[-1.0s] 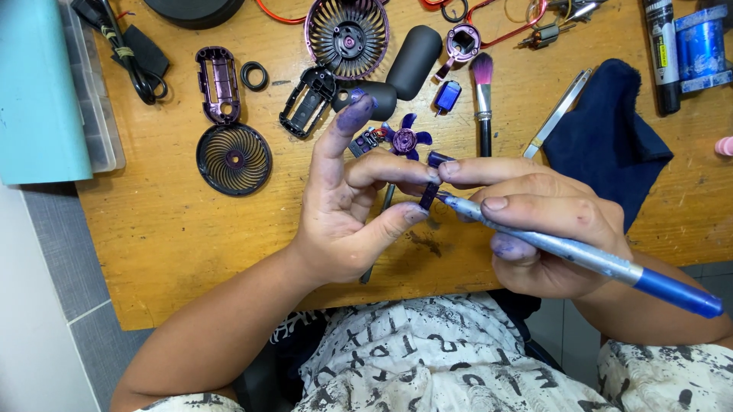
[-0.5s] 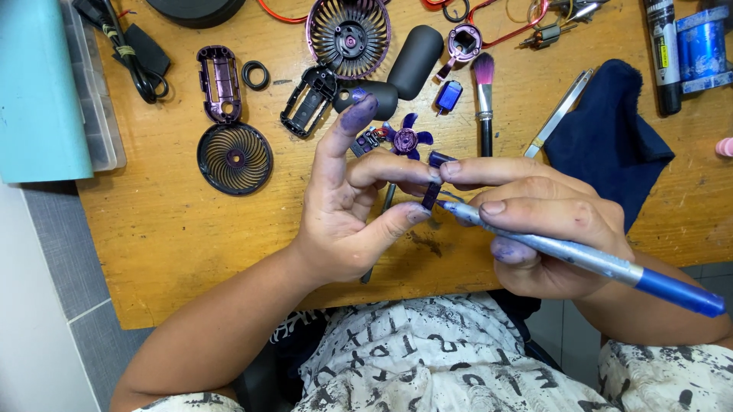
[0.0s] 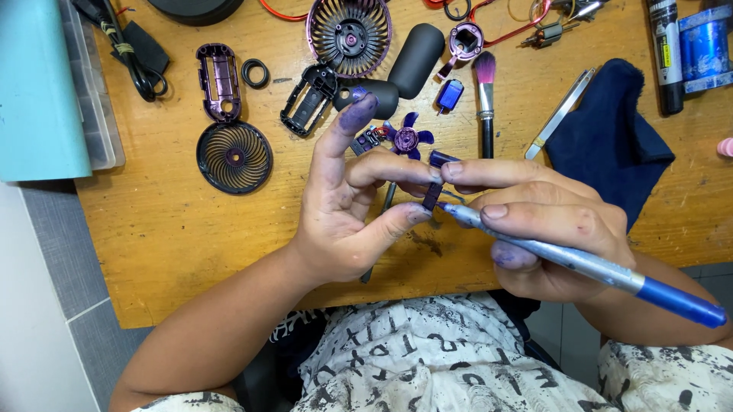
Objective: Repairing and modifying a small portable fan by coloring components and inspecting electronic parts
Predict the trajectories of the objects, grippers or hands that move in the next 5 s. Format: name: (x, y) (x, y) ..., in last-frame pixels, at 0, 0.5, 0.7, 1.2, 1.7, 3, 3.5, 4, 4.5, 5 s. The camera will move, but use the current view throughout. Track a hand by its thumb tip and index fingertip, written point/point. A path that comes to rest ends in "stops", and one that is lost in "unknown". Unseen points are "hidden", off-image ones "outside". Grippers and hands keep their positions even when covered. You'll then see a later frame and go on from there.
silver and blue marker pen: (584, 262) (588, 263) (590, 264) (592, 254) (590, 247) (578, 252) (583, 247) (576, 258) (579, 249) (594, 250)
left hand: (421, 211)/(362, 105) (421, 211)/(364, 104) (421, 213)/(364, 104) (423, 211)/(366, 104) (421, 209)/(374, 107) (417, 202)/(377, 100) stops
right hand: (500, 246)/(497, 218) (502, 244)/(497, 218) (504, 245)/(498, 221) (508, 237)/(502, 211) (513, 233)/(503, 201) (507, 238)/(495, 207) (513, 242)/(500, 208) (501, 247)/(489, 214) (506, 237)/(494, 202) (526, 235)/(512, 201)

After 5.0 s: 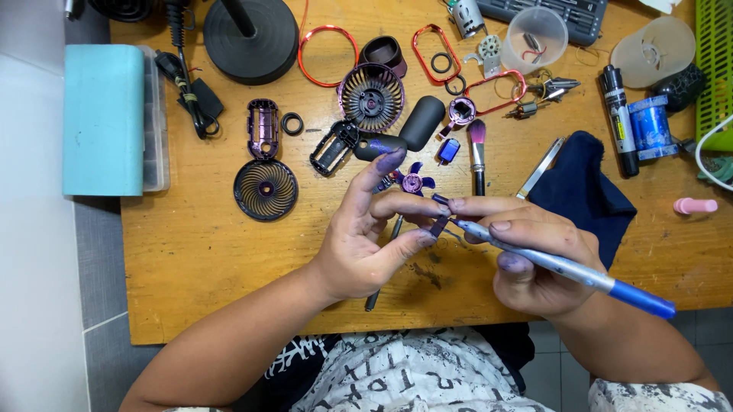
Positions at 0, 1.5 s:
silver and blue marker pen: (565, 267) (506, 258)
small dark purple rectangular part: (439, 225) (447, 264)
left hand: (427, 238)/(396, 156) (432, 277)/(429, 153)
right hand: (512, 256)/(501, 230) (475, 275)/(475, 246)

